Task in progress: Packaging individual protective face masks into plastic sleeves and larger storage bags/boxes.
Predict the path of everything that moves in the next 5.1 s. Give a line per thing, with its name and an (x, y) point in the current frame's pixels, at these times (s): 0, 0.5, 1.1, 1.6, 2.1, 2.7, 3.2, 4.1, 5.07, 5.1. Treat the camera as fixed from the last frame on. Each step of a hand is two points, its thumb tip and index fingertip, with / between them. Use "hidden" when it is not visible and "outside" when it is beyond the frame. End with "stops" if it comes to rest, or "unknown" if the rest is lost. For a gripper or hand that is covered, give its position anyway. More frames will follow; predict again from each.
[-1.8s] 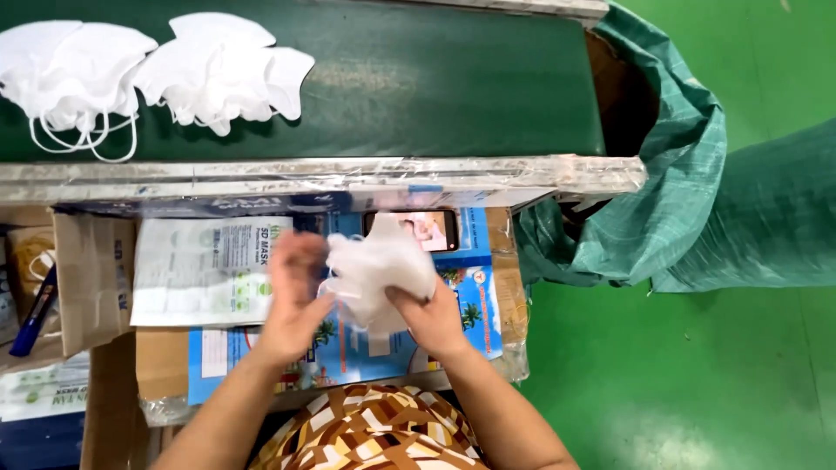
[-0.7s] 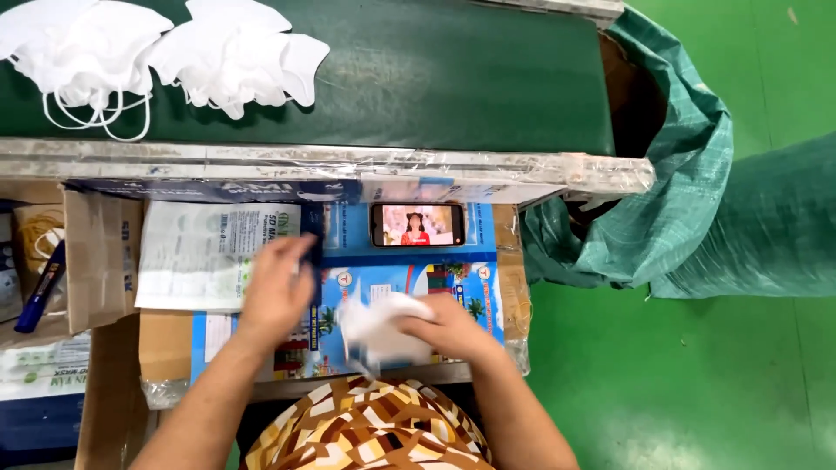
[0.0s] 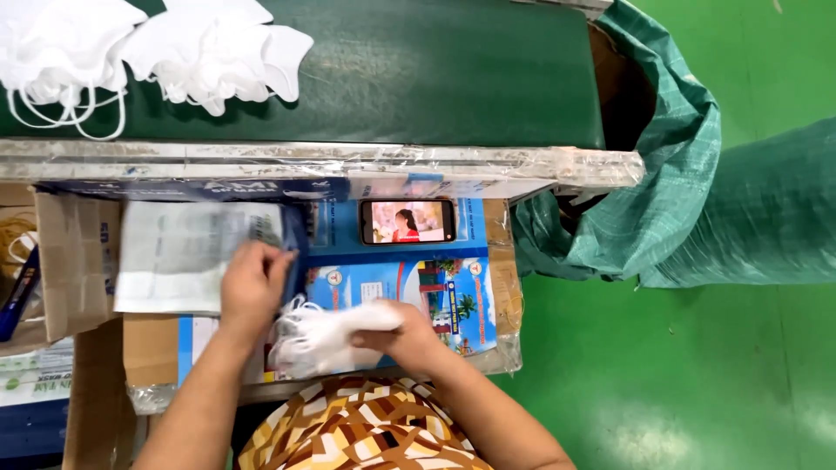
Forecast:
stack of white face masks: (333, 337) (366, 290) hidden hidden hidden hidden hidden hidden hidden hidden
stack of white face masks: (216, 52) (216, 52) (216, 52) (216, 52) (389, 52) (383, 274) (362, 295) (504, 394) (372, 294) (371, 291)
white and blue mask pouch: (209, 257) (308, 265) (334, 318) (358, 330) (532, 113) stops
white and blue mask pouch: hidden (222, 252) (222, 252) (222, 252) (222, 252) (222, 252) (222, 252) (218, 254) (314, 268) (320, 278)
left hand: (288, 252)/(275, 258) (345, 298)/(334, 298) (329, 268)/(326, 265) (354, 295)/(355, 290) (422, 101)/(389, 44) (355, 291)/(365, 258) (344, 342)/(349, 262) (302, 268)/(297, 244) (330, 314)/(320, 313) (335, 315)/(327, 313)
right hand: (355, 345)/(353, 323) (355, 312)/(350, 307) (366, 320)/(355, 300) (387, 311)/(389, 308) (433, 273)/(421, 259) (383, 284)/(392, 246) (374, 314)/(385, 272) (403, 333)/(394, 321) (357, 302)/(361, 281) (350, 308)/(351, 280)

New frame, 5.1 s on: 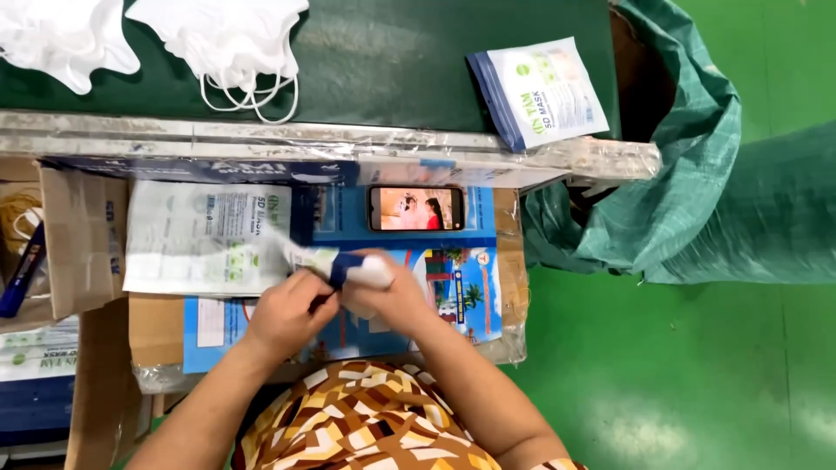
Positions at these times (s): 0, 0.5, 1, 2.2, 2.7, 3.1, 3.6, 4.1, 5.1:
stack of white face masks: (370, 274) (342, 293) hidden hidden hidden hidden hidden hidden hidden
stack of white face masks: (225, 33) (225, 33) (225, 33) (225, 33) (225, 33) (225, 33) (329, 13) (348, 109) (334, 292)
white and blue mask pouch: (317, 261) (307, 322) (235, 321) (540, 15) (540, 15) hidden hidden hidden hidden
left hand: (334, 298)/(325, 297) (306, 277)/(302, 270) (243, 305)/(241, 292) unknown
right hand: (349, 291)/(350, 262) (341, 314)/(333, 287) (284, 311)/(277, 277) (351, 280)/(352, 271) (351, 275)/(351, 265) (350, 279)/(349, 269) (347, 285)/(348, 277) (391, 260)/(384, 236) (325, 312)/(325, 282)

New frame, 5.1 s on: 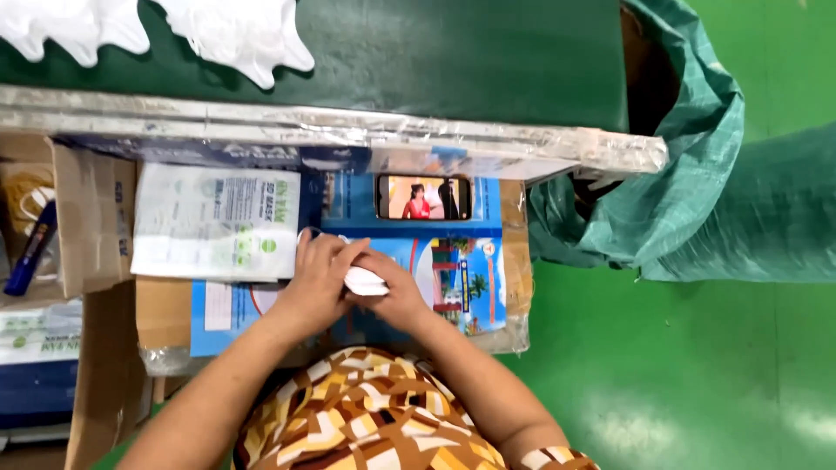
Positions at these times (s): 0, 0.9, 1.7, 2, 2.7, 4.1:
stack of white face masks: (363, 281) (373, 292) (359, 277) (383, 273) hidden hidden
stack of white face masks: (238, 33) (238, 33) (238, 33) (238, 33) (238, 33) (398, 229)
white and blue mask pouch: (226, 222) (222, 228) (272, 227) (326, 251) (342, 294) (615, 42)
left hand: (354, 294)/(360, 243) (297, 233)/(288, 220) (343, 282)/(333, 273) (359, 281)/(352, 278) (334, 259)/(331, 256) (358, 230)/(370, 215)
right hand: (353, 300)/(355, 271) (390, 313)/(375, 284) (363, 277)/(365, 259) (371, 290)/(365, 282) (362, 321)/(359, 300) (438, 255)/(433, 197)

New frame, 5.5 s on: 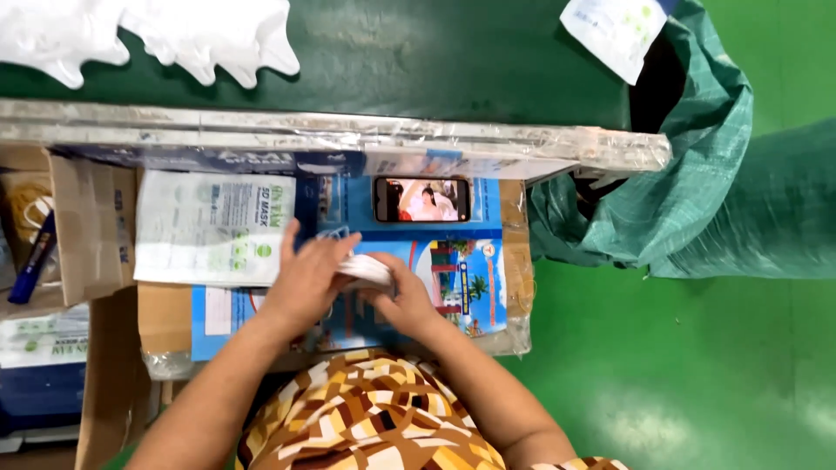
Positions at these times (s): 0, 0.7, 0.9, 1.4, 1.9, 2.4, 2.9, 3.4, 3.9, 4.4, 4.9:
stack of white face masks: (364, 270) (434, 295) (384, 263) (355, 267) (352, 276) hidden hidden hidden hidden hidden hidden
stack of white face masks: (216, 34) (216, 34) (216, 34) (216, 34) (216, 34) (216, 34) (216, 34) (249, 23) (380, 269) (382, 284) (424, 248)
white and blue mask pouch: (222, 228) (225, 230) (230, 230) (297, 218) (331, 303) (342, 287) (359, 273) (593, 10) (593, 10) hidden hidden
left hand: (337, 292)/(364, 251) (312, 256)/(302, 227) (317, 252)/(310, 238) (331, 266)/(320, 256) (328, 258)/(322, 240) (316, 248)/(315, 247) (325, 238)/(321, 217) (258, 67)/(244, 31) (354, 293)/(326, 211) (366, 281)/(377, 234) (325, 251)/(317, 227)
right hand: (362, 305)/(370, 261) (426, 287)/(419, 275) (399, 284)/(389, 254) (353, 271)/(362, 245) (348, 305)/(344, 287) (360, 301)/(357, 287) (412, 260)/(410, 258) (431, 266)/(423, 248) (398, 280)/(402, 249) (375, 291)/(373, 266) (425, 266)/(418, 248)

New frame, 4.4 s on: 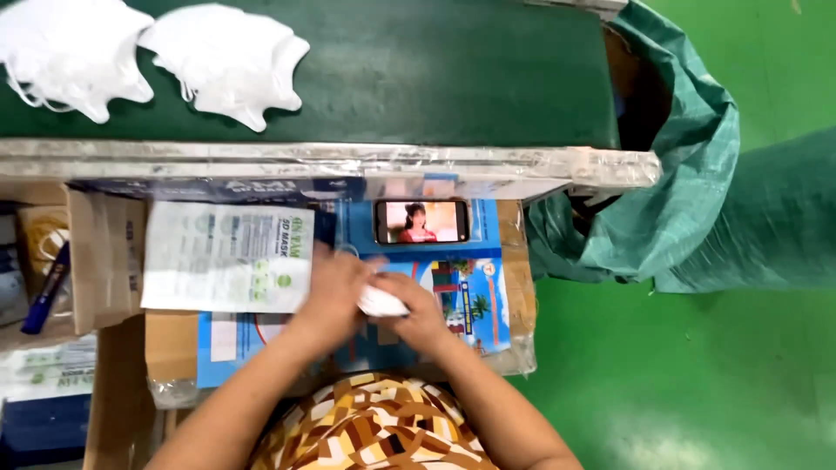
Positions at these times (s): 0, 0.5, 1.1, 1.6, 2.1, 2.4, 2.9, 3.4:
stack of white face masks: (381, 300) (421, 263) (363, 288) (359, 295) hidden hidden hidden hidden
stack of white face masks: (227, 63) (227, 63) (227, 63) (227, 63) (227, 63) (227, 63) (227, 63) (289, 37)
white and blue mask pouch: (235, 256) (239, 247) (311, 240) (325, 328) (336, 315) (344, 335) (352, 307) (549, 52)
left hand: (366, 297)/(376, 251) (325, 268)/(317, 244) (336, 291)/(323, 287) (327, 279)/(322, 264) (330, 285)/(326, 277) (348, 315)/(344, 305) (335, 269)/(335, 257) (286, 80)/(277, 60)
right hand: (374, 307)/(373, 282) (424, 281)/(417, 263) (363, 283)/(367, 264) (351, 324)/(348, 302) (356, 328)/(354, 302) (362, 316)/(358, 304) (401, 283)/(398, 276) (435, 269)/(423, 252)

